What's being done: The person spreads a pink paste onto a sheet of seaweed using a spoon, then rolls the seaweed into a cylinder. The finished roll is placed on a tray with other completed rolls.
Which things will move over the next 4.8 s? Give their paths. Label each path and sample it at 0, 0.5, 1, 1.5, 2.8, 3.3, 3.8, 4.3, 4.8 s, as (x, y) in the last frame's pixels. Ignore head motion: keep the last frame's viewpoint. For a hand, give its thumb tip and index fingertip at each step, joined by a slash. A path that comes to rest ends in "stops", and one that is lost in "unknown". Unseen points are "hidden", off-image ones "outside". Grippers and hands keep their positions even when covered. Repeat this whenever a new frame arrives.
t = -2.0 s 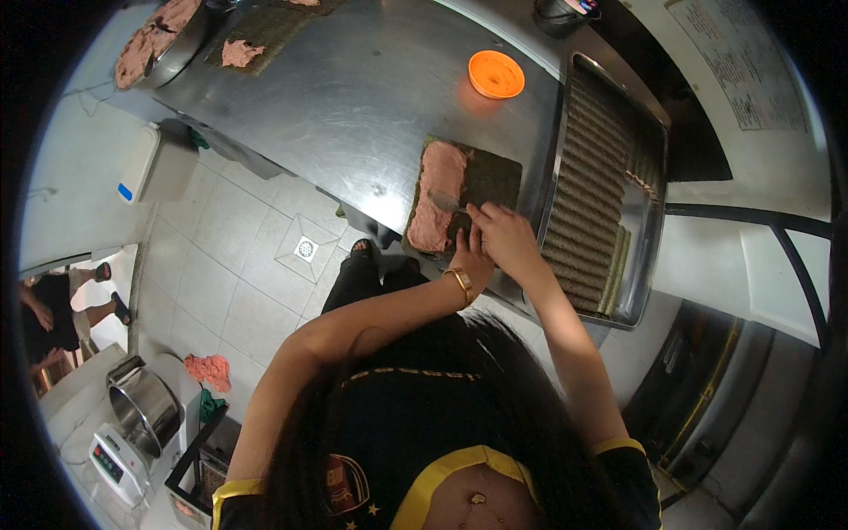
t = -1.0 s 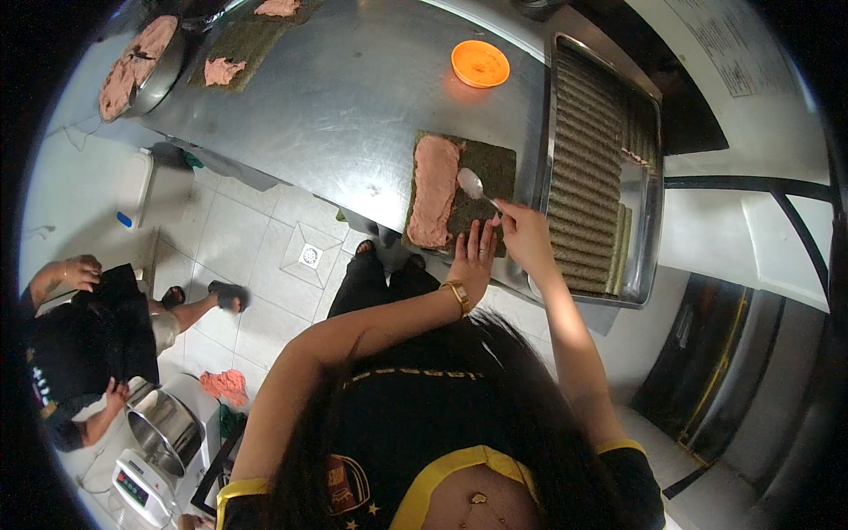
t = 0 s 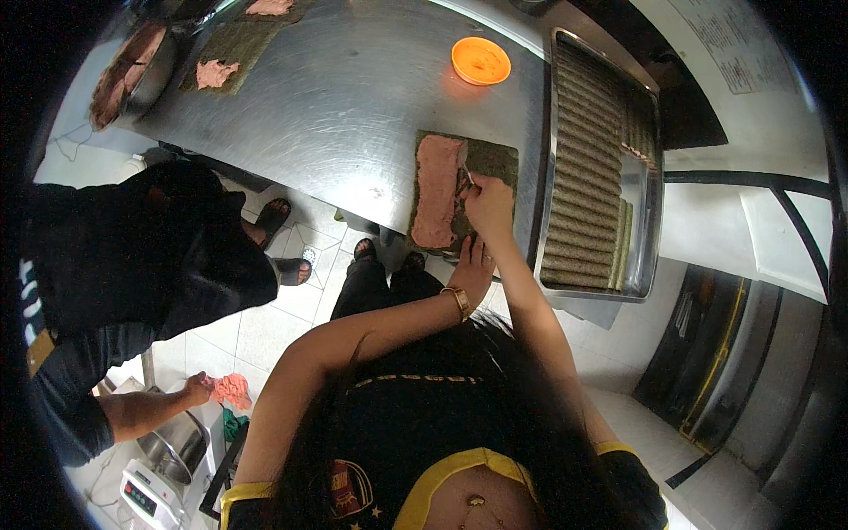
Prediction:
metal spoon: (468, 174) (479, 143) (452, 124) (456, 183) (452, 167) (453, 198) (471, 214) (431, 253) (452, 250)
left hand: (485, 273)/(491, 248) (483, 264)/(492, 239) (486, 264)/(495, 236) (485, 265)/(494, 237) (483, 282)/(492, 257) (482, 291)/(494, 268) (425, 294)/(438, 285) (396, 242)/(406, 237) (398, 234)/(409, 227)
right hand: (476, 186)/(471, 172) (505, 149)/(493, 142) (479, 120)/(465, 118) (498, 177)/(480, 168) (467, 199)/(460, 179) (467, 238)/(461, 207) (489, 252)/(481, 224) (447, 286)/(444, 260) (469, 283)/(460, 259)

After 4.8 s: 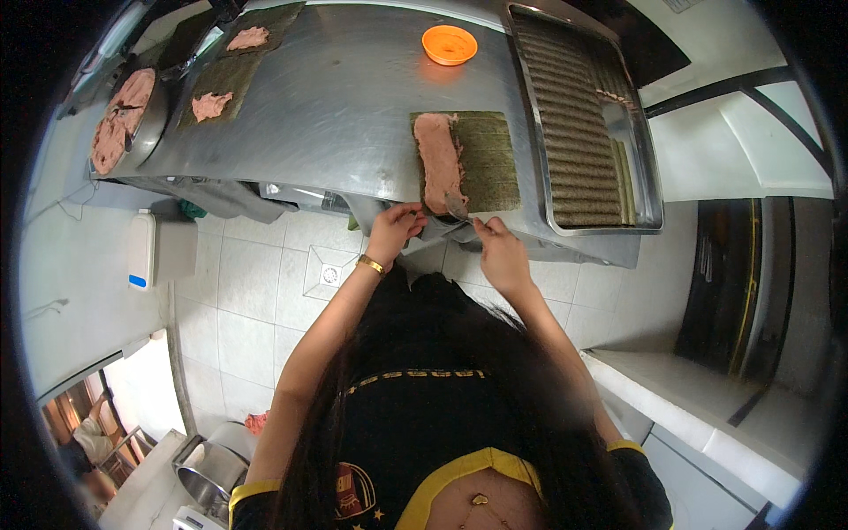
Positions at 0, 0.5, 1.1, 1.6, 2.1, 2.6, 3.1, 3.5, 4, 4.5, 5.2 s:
metal spoon: (465, 215) (466, 206) (456, 192) (458, 148) (463, 133) (450, 174) (456, 114) (456, 114) (461, 185) (461, 139) (469, 215)
left hand: (412, 214)/(421, 207) (411, 206)/(418, 198) (408, 177)/(413, 170) (410, 165)/(415, 157) (405, 153)/(411, 144) (401, 148)/(408, 142) (399, 144)/(408, 138) (399, 147)/(409, 141) (400, 148)/(410, 144) (405, 179)/(414, 179) (401, 170)/(411, 176)
right hand: (488, 242)/(475, 221) (497, 225)/(479, 207) (486, 211)/(468, 193) (493, 169)/(472, 153) (497, 154)/(475, 137) (488, 183)/(464, 168) (487, 126)/(472, 115) (479, 123)/(471, 117) (504, 189)/(478, 177) (486, 156)/(473, 146) (488, 227)/(477, 212)

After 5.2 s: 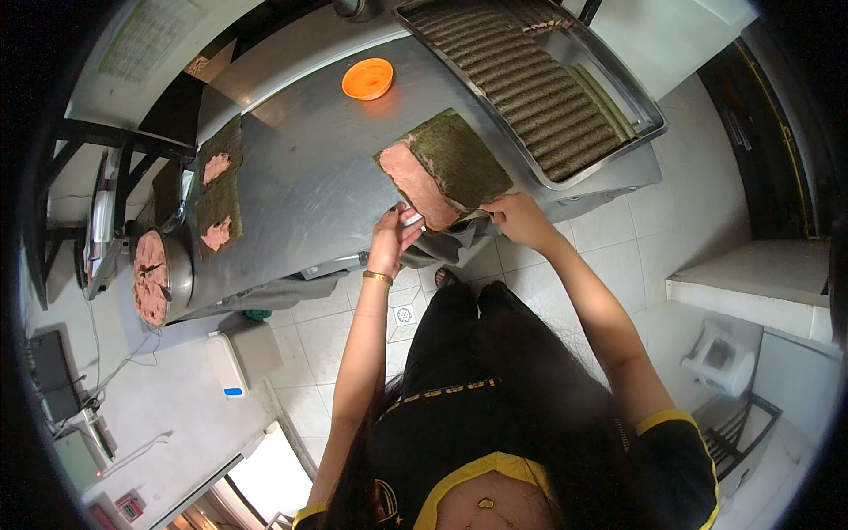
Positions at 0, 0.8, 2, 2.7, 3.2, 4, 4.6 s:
metal spoon: (474, 215) (466, 236) (447, 215) (450, 249) (446, 197) (430, 168) (435, 177)
left hand: (394, 208)/(408, 206) (395, 204)/(409, 202) (395, 201)/(413, 200) (395, 202)/(414, 201) (391, 198)/(408, 195) (373, 203)/(392, 197) (370, 220)/(386, 212)
right hand: (496, 216)/(480, 208) (492, 255)/(474, 235) (474, 230)/(462, 215) (485, 263)/(467, 243) (475, 219)/(460, 199) (463, 160)/(441, 157) (455, 159)/(442, 166)

